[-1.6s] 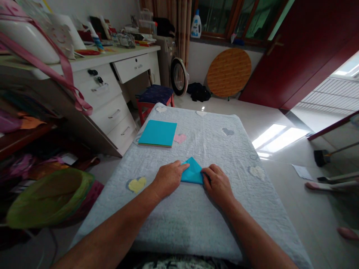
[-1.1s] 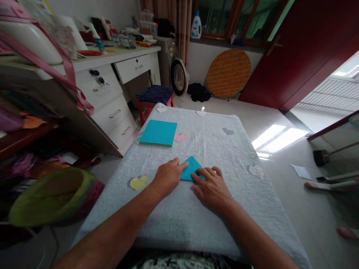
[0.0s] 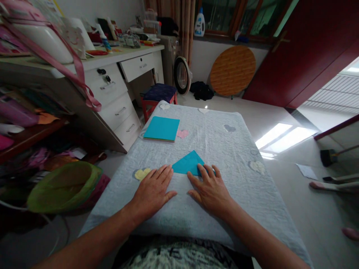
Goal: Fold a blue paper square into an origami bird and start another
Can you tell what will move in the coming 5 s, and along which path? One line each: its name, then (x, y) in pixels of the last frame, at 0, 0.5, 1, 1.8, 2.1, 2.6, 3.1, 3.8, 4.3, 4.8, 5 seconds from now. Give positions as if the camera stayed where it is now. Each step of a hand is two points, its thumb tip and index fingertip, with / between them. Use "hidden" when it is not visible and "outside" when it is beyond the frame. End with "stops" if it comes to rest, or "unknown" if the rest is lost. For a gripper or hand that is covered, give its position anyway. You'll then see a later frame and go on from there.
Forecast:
left hand: (175, 189)/(174, 172) (171, 188)/(168, 173) (169, 179)/(170, 162) (185, 154)/(180, 148) (185, 160)/(182, 148) (184, 167)/(187, 148) (183, 164)/(187, 158) (172, 148)/(170, 151) (176, 156)/(180, 148) (183, 164)/(187, 157) (184, 163)/(186, 160)
right hand: (188, 192)/(188, 174) (213, 193)/(212, 178) (217, 180)/(216, 173) (220, 161)/(222, 152) (202, 173)/(197, 165) (196, 177)/(193, 168) (196, 177)/(193, 168) (197, 179)/(193, 169) (198, 177)/(194, 170) (198, 178)/(194, 170) (200, 176)/(197, 166)

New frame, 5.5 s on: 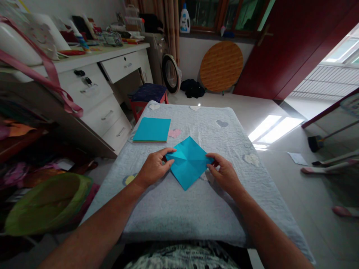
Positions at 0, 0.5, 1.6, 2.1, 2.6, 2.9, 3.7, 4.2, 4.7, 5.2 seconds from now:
blue origami paper sheet: (188, 161) (190, 160) (189, 171) (188, 169) (186, 166) (186, 167) (185, 170) (184, 173) (185, 175) (183, 167)
left hand: (174, 160)/(176, 152) (177, 161)/(176, 155) (179, 173)/(184, 161) (180, 167)/(182, 161) (177, 164)/(180, 159) (178, 165)/(179, 150) (182, 167)/(183, 166) (184, 168)/(185, 169) (183, 168)/(182, 171) (184, 159)/(179, 160)
right hand: (209, 165)/(205, 157) (209, 162)/(204, 162) (203, 171)/(200, 157) (204, 167)/(200, 163) (206, 166)/(204, 165) (204, 169)/(204, 156) (197, 169)/(190, 170) (188, 168)/(187, 171) (188, 168)/(186, 168) (198, 174)/(193, 172)

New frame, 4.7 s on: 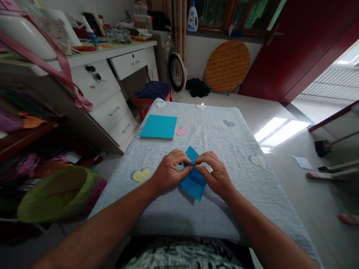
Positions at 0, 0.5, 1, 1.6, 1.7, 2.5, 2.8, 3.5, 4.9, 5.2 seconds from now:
blue origami paper sheet: (194, 173) (190, 165) (187, 172) (189, 171) (189, 171) (192, 166) (196, 163) (196, 163) (200, 162) (200, 159)
left hand: (192, 165)/(190, 168) (192, 157)/(187, 158) (189, 166)/(186, 164) (189, 170)/(189, 167) (191, 170)/(190, 168) (192, 165)/(191, 165) (191, 160)/(188, 146) (200, 166)/(193, 166) (201, 166)/(194, 170) (195, 156)/(191, 167)
right hand: (198, 165)/(195, 165) (207, 172)/(203, 169) (194, 175)/(195, 164) (195, 172)/(193, 166) (195, 172)/(194, 169) (196, 171)/(197, 171) (198, 167)/(202, 161) (199, 162)/(200, 165) (213, 151)/(211, 152) (198, 163)/(201, 164)

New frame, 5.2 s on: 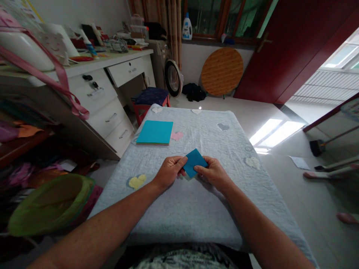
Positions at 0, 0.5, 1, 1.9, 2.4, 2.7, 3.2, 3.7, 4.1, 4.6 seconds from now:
blue origami paper sheet: (194, 163) (194, 158) (191, 156) (191, 158) (191, 159) (192, 159) (191, 159) (190, 159) (191, 160) (189, 156)
left hand: (189, 160)/(186, 171) (197, 170)/(194, 170) (193, 166)/(188, 173) (193, 168)/(190, 163) (188, 167)/(187, 156) (187, 166)/(186, 158) (187, 167)/(188, 158) (186, 167)/(189, 163) (188, 168)/(192, 166) (186, 165)/(189, 163)
right hand: (193, 167)/(196, 168) (195, 164)/(198, 165) (205, 156)/(207, 151) (198, 163)/(197, 162) (199, 162)/(196, 165) (200, 162)/(196, 164) (200, 163)/(196, 164) (199, 165)/(196, 168) (199, 168)/(196, 161) (201, 162)/(201, 159)

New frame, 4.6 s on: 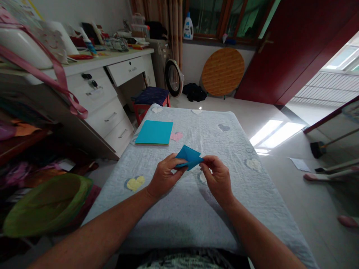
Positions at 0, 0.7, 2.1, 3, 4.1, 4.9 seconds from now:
blue origami paper sheet: (189, 158) (189, 158) (190, 161) (183, 160) (183, 159) (183, 163)
left hand: (186, 167)/(188, 165) (187, 167)/(188, 162) (188, 173)/(185, 168) (185, 169)/(185, 165) (185, 171)/(190, 164) (186, 174)/(191, 159)
right hand: (202, 164)/(201, 161) (202, 165)/(202, 157) (198, 166)/(198, 162) (199, 165)/(200, 159) (197, 168)/(195, 161) (196, 171)/(190, 164)

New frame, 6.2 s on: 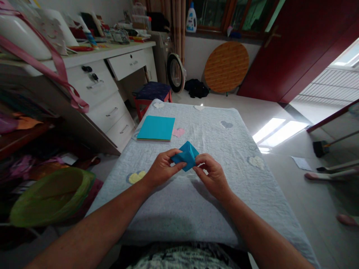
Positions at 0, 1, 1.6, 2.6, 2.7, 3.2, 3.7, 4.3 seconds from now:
blue origami paper sheet: (187, 156) (187, 157) (188, 164) (195, 169) (194, 166) (191, 157) stops
left hand: (188, 165)/(187, 160) (194, 165)/(190, 166) (194, 170)/(189, 173) (198, 178)/(189, 179) (197, 176)/(189, 178) (190, 164)/(184, 145) (189, 165)/(189, 151) (190, 166)/(191, 162)
right hand: (194, 167)/(194, 166) (195, 165)/(197, 161) (198, 165)/(200, 169) (208, 155)/(210, 161) (209, 154)/(209, 158) (197, 162)/(200, 163) (197, 164)/(198, 157) (197, 165)/(197, 157)

